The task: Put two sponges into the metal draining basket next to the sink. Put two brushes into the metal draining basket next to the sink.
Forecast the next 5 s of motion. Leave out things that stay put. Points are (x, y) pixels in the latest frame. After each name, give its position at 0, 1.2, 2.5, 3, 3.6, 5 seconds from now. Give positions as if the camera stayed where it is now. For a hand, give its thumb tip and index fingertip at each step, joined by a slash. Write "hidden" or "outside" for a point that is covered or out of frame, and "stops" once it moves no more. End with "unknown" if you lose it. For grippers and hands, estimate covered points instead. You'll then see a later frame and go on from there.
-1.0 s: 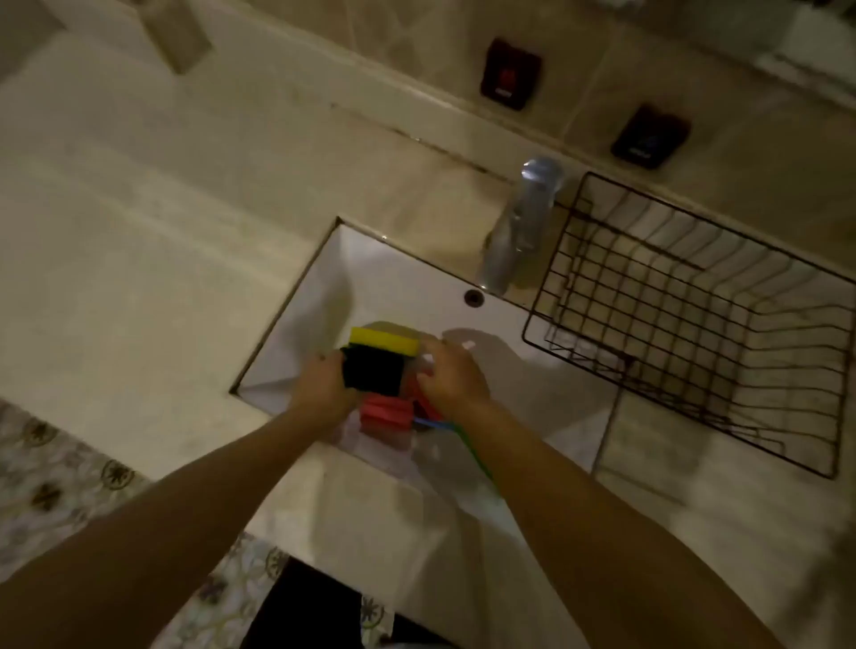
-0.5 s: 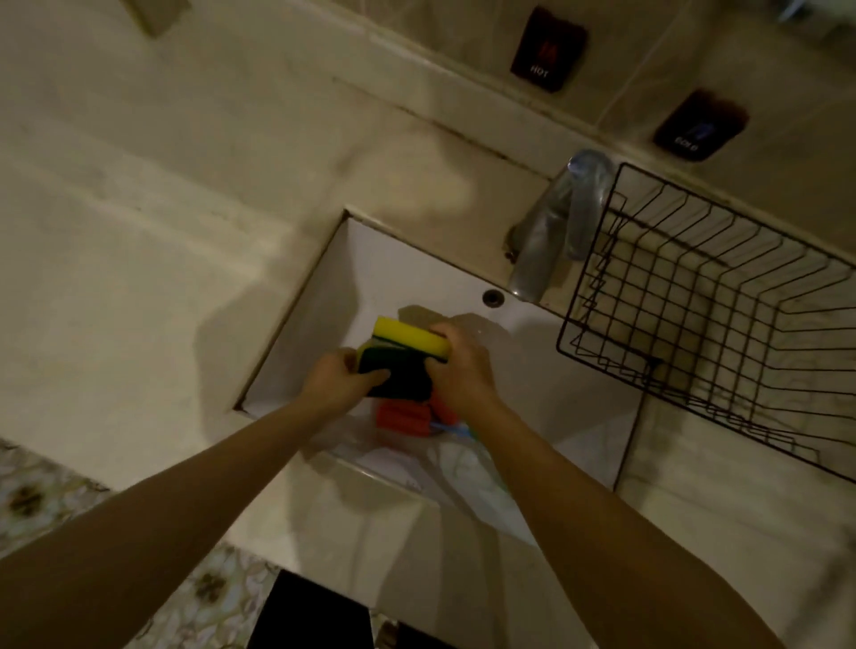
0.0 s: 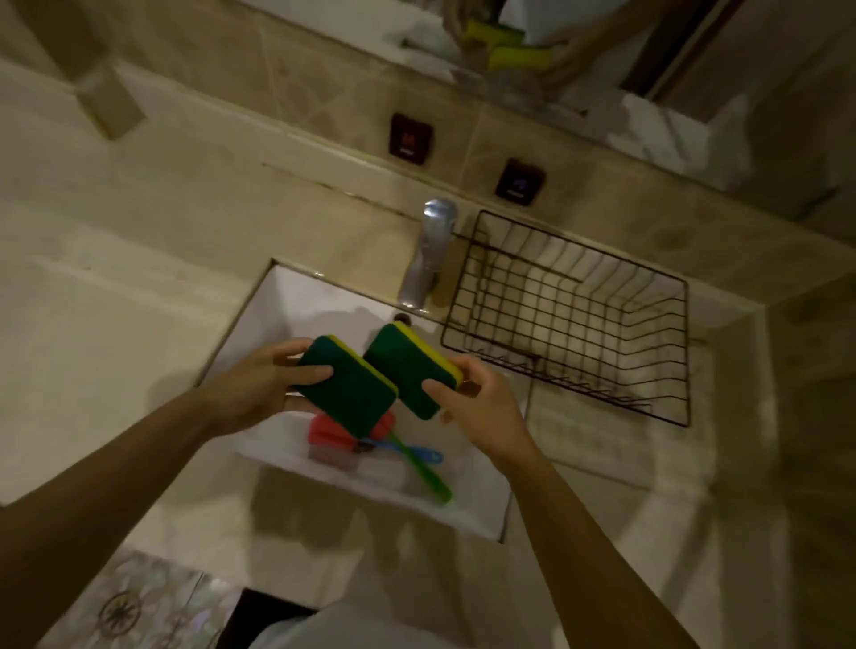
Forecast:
green and yellow sponge: (346, 385) (491, 323) (516, 272) stops
green and yellow sponge: (412, 367) (508, 286) (510, 292) (510, 292) (510, 292) hidden
red sponge brush with blue handle: (368, 442) (368, 442) (368, 442) (352, 439) (372, 427) (516, 364)
red sponge brush with green handle: (407, 454) (407, 454) (407, 454) (385, 438) (408, 433) (510, 317)
left hand: (329, 372)/(345, 355) (492, 302)/(487, 298) (428, 334)/(428, 334) (386, 445)/(388, 434) (395, 433)/(395, 428) (545, 356)/(552, 363)
right hand: (427, 383)/(434, 371) (533, 285)/(536, 295) (542, 271)/(533, 272) (396, 440)/(399, 427) (410, 442)/(413, 440) (534, 317)/(532, 310)

